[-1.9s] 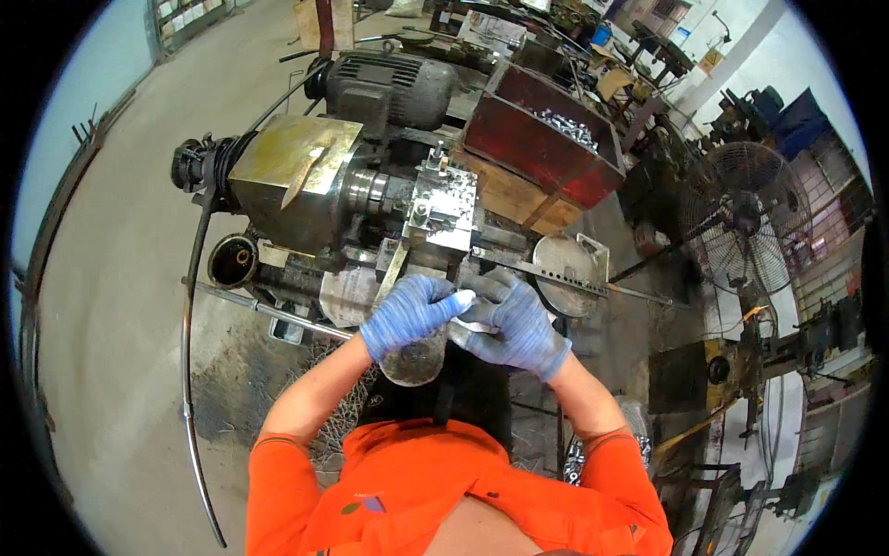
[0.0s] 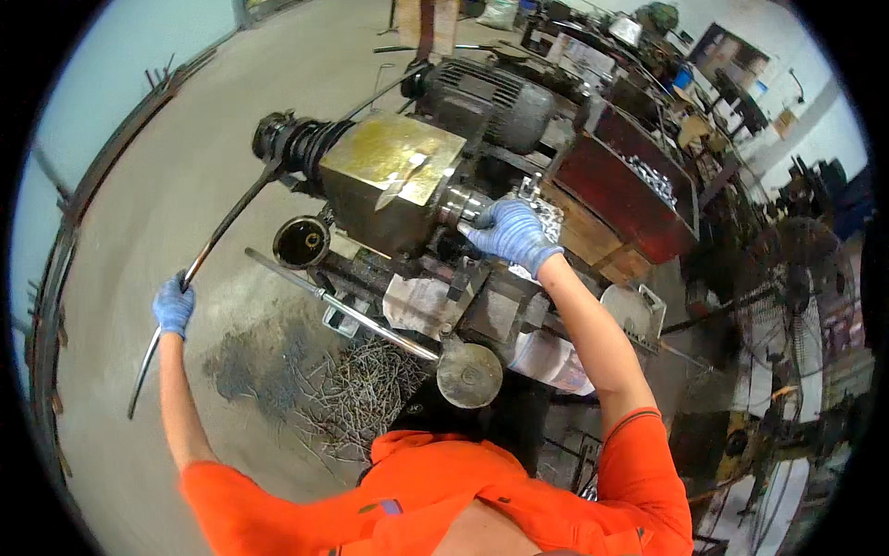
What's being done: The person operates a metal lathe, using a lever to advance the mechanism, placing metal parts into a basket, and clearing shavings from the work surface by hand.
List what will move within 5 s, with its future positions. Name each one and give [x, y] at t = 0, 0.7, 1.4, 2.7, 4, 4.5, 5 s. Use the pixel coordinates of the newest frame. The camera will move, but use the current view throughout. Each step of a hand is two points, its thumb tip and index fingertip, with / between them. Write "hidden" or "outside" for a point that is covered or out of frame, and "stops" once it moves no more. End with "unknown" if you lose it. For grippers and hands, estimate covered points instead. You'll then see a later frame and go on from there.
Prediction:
long curved steel clamping lever: [193, 271] [201, 307] stops
steel feed lever on round disc: [690, 357] [687, 357] [674, 404] [647, 436] stops
sliding lathe carriage with steel tool block: [538, 227] [538, 227] [522, 233] stops
left hand: [187, 287]/[183, 275] [316, 305]/[311, 301] [327, 255]/[315, 255] stops
right hand: [466, 230]/[486, 232] [670, 349]/[677, 349] [678, 418]/[686, 419] [644, 496]/[651, 498] [640, 498]/[646, 503] stops

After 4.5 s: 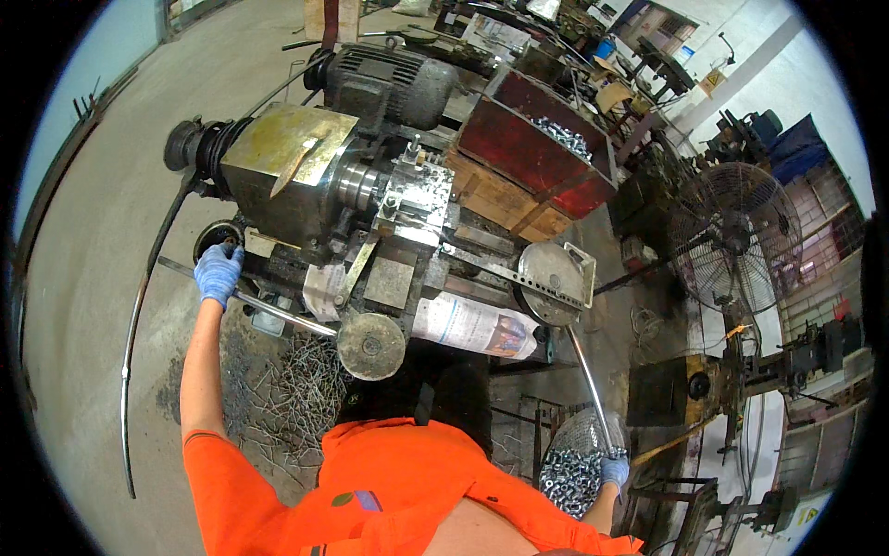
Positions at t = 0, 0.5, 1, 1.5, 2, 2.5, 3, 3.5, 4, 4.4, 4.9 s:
steel feed lever on round disc: [594, 396] [594, 397] [593, 398] [593, 400] [593, 400] [591, 402] [590, 403] [620, 328] [620, 309] stops
left hand: [239, 249]/[230, 249] [238, 249]/[229, 250] [237, 247]/[228, 247] [237, 247]/[230, 247] [236, 248]/[228, 248] [237, 248]/[229, 248] [236, 249]/[227, 251] [240, 245]/[233, 249] [234, 250]/[228, 252] [239, 247]/[231, 247] [206, 255]/[209, 254]
right hand: [605, 456]/[614, 460] [605, 457]/[614, 462] [603, 458]/[610, 460] [599, 460]/[609, 464] [596, 461]/[613, 462] [595, 462]/[606, 465] [583, 415]/[601, 413] [612, 324]/[630, 328] [440, 370]/[442, 372] [404, 373]/[403, 378] [442, 363]/[442, 363]

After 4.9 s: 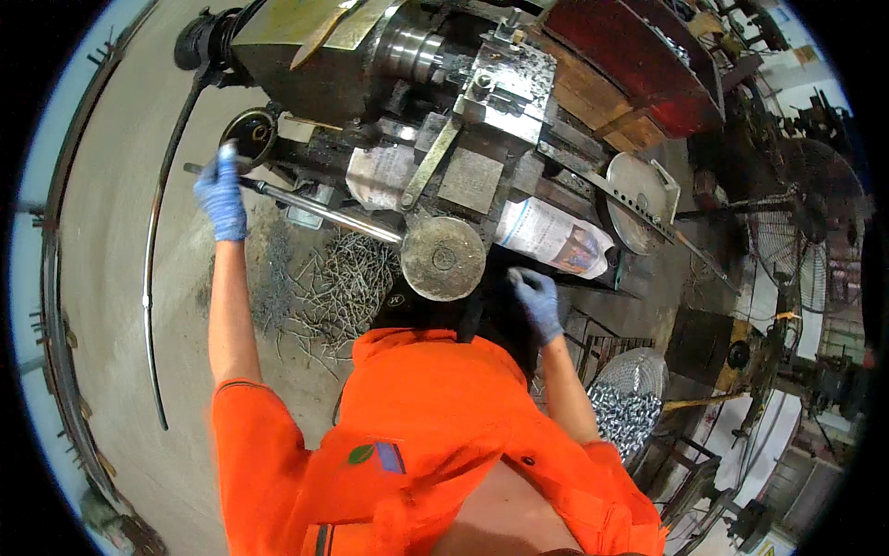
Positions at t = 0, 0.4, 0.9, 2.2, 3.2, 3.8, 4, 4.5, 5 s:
long curved steel clamping lever: [150, 239] [150, 239] [150, 239] [150, 239] [151, 229] [195, 238] [197, 231] [184, 180] [181, 244]
small shiny metal part: hidden hidden hidden [455, 78] hidden hidden hidden [660, 36] hidden
small flat metal blade tool: [515, 277] [555, 299] hidden hidden hidden hidden hidden hidden [582, 245]
left hand: [231, 154]/[236, 151] [290, 200]/[279, 191] [325, 192]/[317, 194] [237, 220]/[230, 212] [140, 243]/[149, 264] [206, 257]/[206, 282] [207, 258]/[203, 282] [214, 175]/[188, 159] [341, 60]/[333, 38]
right hand: [511, 275]/[510, 274] [551, 294]/[548, 296] [467, 252]/[470, 224] [696, 231]/[689, 248] [411, 88]/[446, 79] [435, 77]/[466, 71] [442, 74]/[484, 72] [650, 33]/[668, 19] [572, 248]/[580, 231]

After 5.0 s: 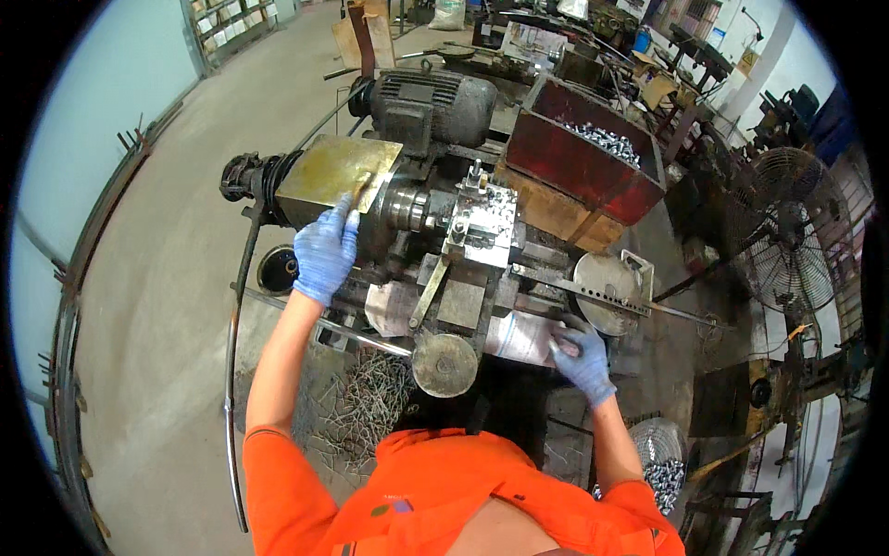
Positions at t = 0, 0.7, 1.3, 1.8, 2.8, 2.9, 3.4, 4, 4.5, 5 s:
wooden-handled brush: [356, 196] [393, 228] [349, 189] stops
small shiny metal part: hidden hidden hidden hidden [551, 350] [535, 340] [487, 276] [438, 213] hidden hidden
small flat metal blade tool: [560, 339] [577, 357] hidden hidden hidden hidden [502, 351] hidden hidden hidden
left hand: [358, 217]/[351, 199] [387, 249]/[383, 230] [302, 253]/[299, 244] [359, 293]/[357, 291] [544, 343]/[534, 334] [545, 344]/[533, 345] [503, 321]/[485, 332] [209, 315]/[207, 312] [243, 361]/[238, 366] [235, 402]/[228, 407]
right hand: [552, 343]/[557, 328] [572, 356]/[574, 346] [647, 393]/[648, 394] [634, 453]/[638, 457] [545, 391]/[557, 366] [528, 387]/[537, 357] [494, 359]/[490, 335] [425, 246]/[450, 236] [419, 237]/[436, 218] [410, 235]/[435, 222]

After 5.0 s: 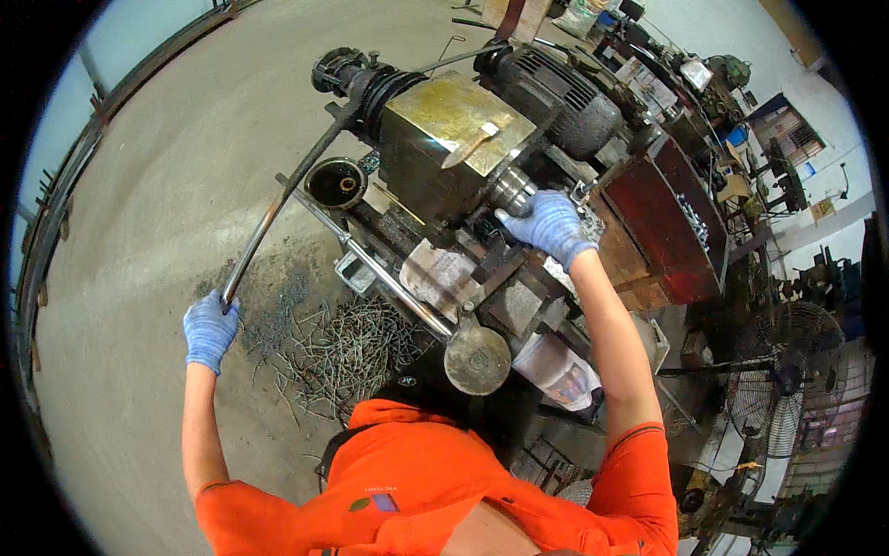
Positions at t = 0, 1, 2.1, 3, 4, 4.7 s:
long curved steel clamping lever: [253, 247] [213, 220] stops
steel feed lever on round disc: [682, 405] [682, 405] [636, 454] [617, 463] stops
sliding lathe carriage with steel tool block: [583, 229] [583, 229] [535, 226] [543, 223] stops
left hand: [229, 300]/[219, 302] [351, 273]/[341, 265] [367, 209]/[351, 205] [367, 198]/[355, 196] stops
right hand: [500, 217]/[526, 215] [632, 338]/[639, 335] [630, 457]/[637, 463] [599, 519]/[606, 524] stops

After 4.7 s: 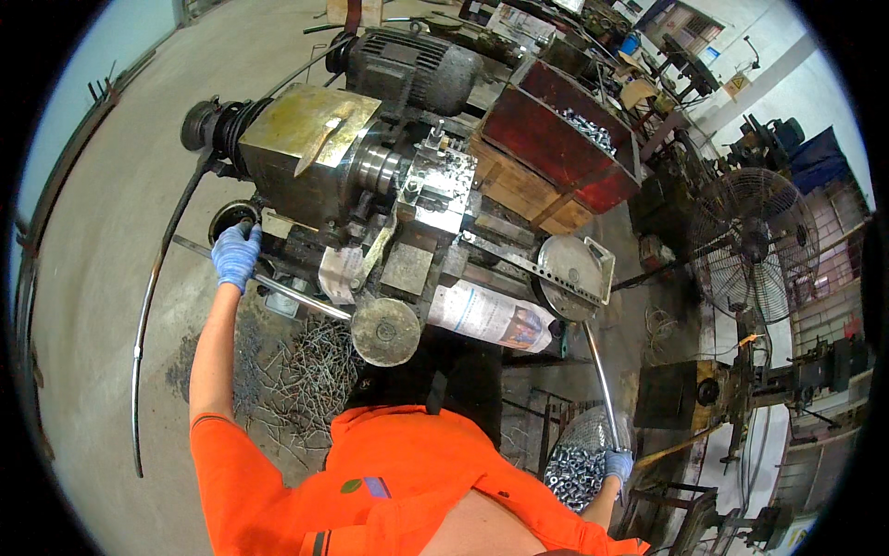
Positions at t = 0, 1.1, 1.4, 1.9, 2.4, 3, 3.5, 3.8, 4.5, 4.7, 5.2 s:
steel feed lever on round disc: [606, 392] [603, 401] [601, 403] [598, 403] [597, 403] [597, 400] [641, 351] [634, 298] [642, 317] stops
small flat metal blade tool: hidden hidden hidden hidden hidden hidden hidden hidden [569, 364] [561, 371] [567, 297]
sliding lathe carriage with steel tool block: [436, 188] [430, 185] [427, 186] [425, 186] [425, 186] [425, 187] [420, 199] [428, 205] [442, 200] stops
left hand: [257, 226]/[249, 227] [258, 226]/[249, 227] [255, 228]/[247, 228] [254, 228]/[247, 229] [253, 228]/[246, 229] [252, 230]/[245, 230] [253, 235]/[249, 242] [258, 235]/[252, 238] [284, 290]/[273, 288] [290, 292]/[281, 294] [272, 308]/[262, 306]
right hand: [610, 451]/[619, 455] [605, 453]/[613, 460] [603, 454]/[612, 462] [600, 459]/[608, 465] [598, 460]/[607, 465] [593, 437]/[605, 440] [634, 343]/[640, 347] [624, 299]/[641, 291] [570, 363]/[576, 364] [560, 368]/[566, 371] [564, 295]/[573, 293]

